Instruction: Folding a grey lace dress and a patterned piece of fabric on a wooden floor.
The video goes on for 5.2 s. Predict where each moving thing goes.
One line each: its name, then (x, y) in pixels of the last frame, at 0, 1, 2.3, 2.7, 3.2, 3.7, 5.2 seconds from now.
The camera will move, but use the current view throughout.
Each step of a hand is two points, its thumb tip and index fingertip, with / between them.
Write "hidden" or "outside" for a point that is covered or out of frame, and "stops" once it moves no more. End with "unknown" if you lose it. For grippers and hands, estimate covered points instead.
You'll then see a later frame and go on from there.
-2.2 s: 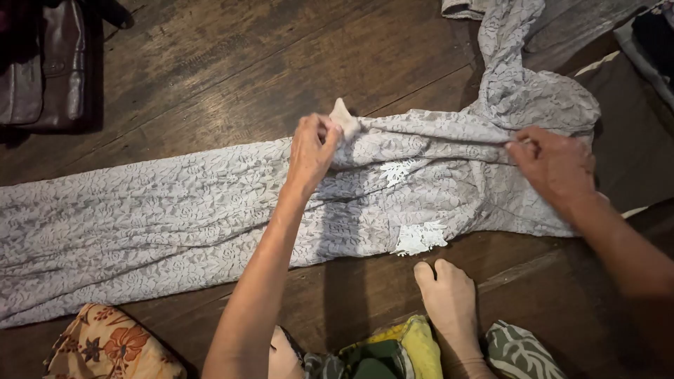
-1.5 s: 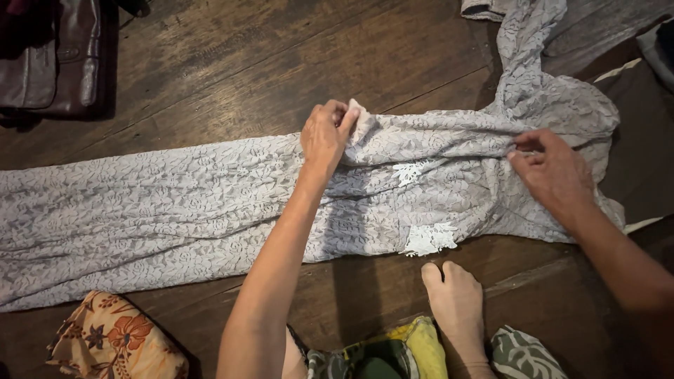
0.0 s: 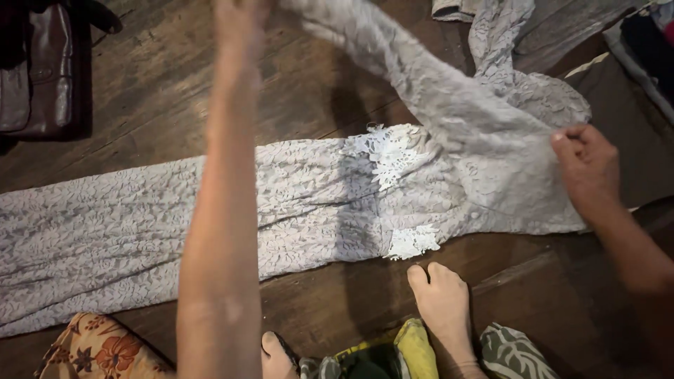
grey lace dress: (318, 203) (325, 186) (327, 187) (334, 184) (335, 182) (331, 189) (327, 188)
right hand: (556, 138)/(561, 144) (531, 189)/(535, 170) (552, 177)/(574, 165) (565, 165)/(577, 159) (577, 164)/(592, 163) (598, 180)/(606, 183) (487, 220)/(481, 206)

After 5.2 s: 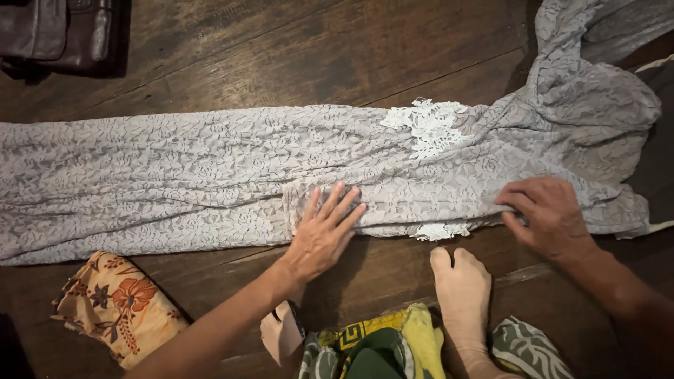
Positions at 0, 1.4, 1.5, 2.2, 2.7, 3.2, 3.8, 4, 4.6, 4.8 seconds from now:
left hand: (350, 232)/(361, 201) (424, 204)/(423, 178) (446, 182)/(443, 158) (493, 178)/(497, 131) (496, 177)/(500, 132) (496, 177)/(500, 134) (497, 174)/(520, 134) (498, 174)/(505, 126) (500, 159)/(504, 116) (500, 162)/(504, 117)
right hand: (504, 215)/(500, 200) (447, 256)/(443, 251) (446, 257)/(442, 253) (439, 254)/(439, 251) (440, 255)/(440, 256) (442, 257)/(441, 254) (446, 253)/(444, 251) (446, 254)/(444, 251) (446, 257)/(447, 258) (445, 257)/(446, 257)

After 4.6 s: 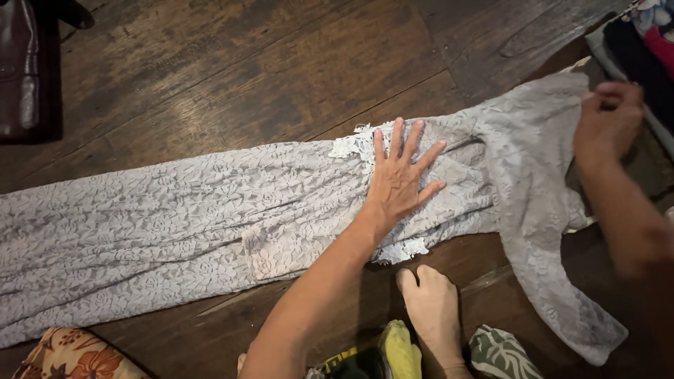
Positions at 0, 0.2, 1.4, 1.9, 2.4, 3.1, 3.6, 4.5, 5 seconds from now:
left hand: (445, 182)/(444, 141) (446, 185)/(444, 142) (484, 219)/(512, 158) (487, 214)/(505, 159) (346, 134)/(375, 129) (305, 170)/(313, 168) (298, 176)/(303, 166) (291, 173)/(292, 187) (294, 146)/(290, 143)

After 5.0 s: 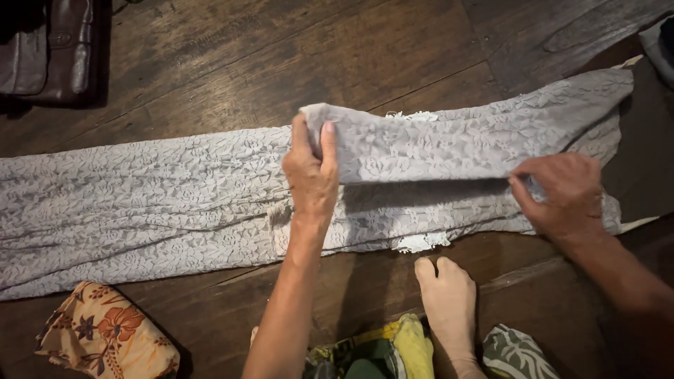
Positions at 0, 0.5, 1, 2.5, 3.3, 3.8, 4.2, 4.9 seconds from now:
left hand: (327, 124)/(323, 122) (318, 165)/(312, 161) (312, 178)/(285, 167) (460, 188)/(484, 163) (458, 209)/(475, 179) (453, 179)/(448, 137) (346, 146)/(333, 120) (280, 169)/(266, 184)

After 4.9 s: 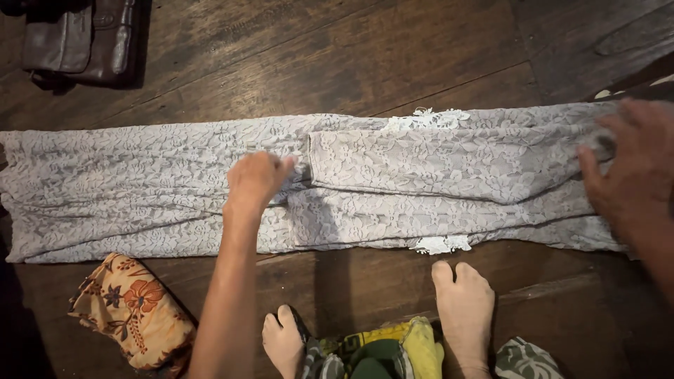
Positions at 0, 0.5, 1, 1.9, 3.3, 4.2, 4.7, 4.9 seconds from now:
left hand: (294, 155)/(280, 170) (312, 158)/(290, 158) (472, 193)/(482, 171) (479, 150)/(474, 144) (484, 166)/(471, 153) (482, 161)/(484, 145) (482, 198)/(491, 155) (422, 213)/(417, 184)
right hand: (439, 275)/(435, 272) (443, 277)/(439, 272) (539, 182)/(561, 173) (520, 241)/(513, 231) (591, 204)/(621, 183) (626, 226)/(634, 201) (499, 172)/(499, 137) (499, 171)/(500, 164)

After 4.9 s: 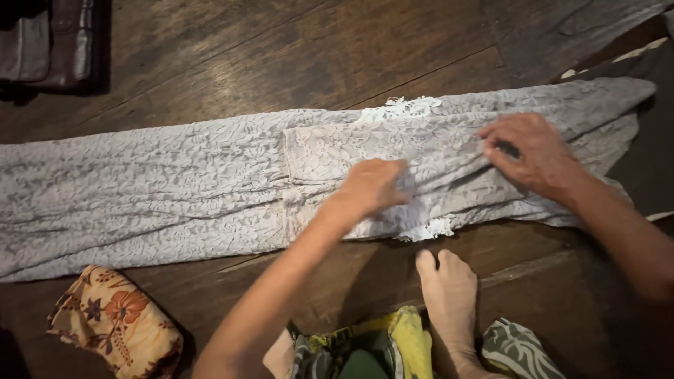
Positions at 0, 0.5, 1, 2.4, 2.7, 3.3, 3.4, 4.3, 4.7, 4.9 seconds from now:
grey lace dress: (335, 177) (330, 177) (326, 175) (326, 173) (327, 174) (319, 173) (321, 171) (317, 169) (320, 168) (324, 169)
left hand: (412, 202)/(406, 173) (303, 173)/(278, 171) (287, 146)/(272, 145) (385, 171)/(378, 159) (483, 174)/(458, 156) (457, 214)/(485, 177) (454, 207)/(491, 179) (264, 118)/(256, 103) (265, 113)/(249, 85) (282, 123)/(259, 93)
right hand: (486, 155)/(486, 149) (496, 147)/(505, 124) (455, 208)/(453, 178) (554, 167)/(557, 154) (526, 183)/(543, 175) (584, 195)/(576, 193) (596, 185)/(588, 180) (576, 112)/(595, 110) (583, 115)/(622, 82) (520, 141)/(546, 102)

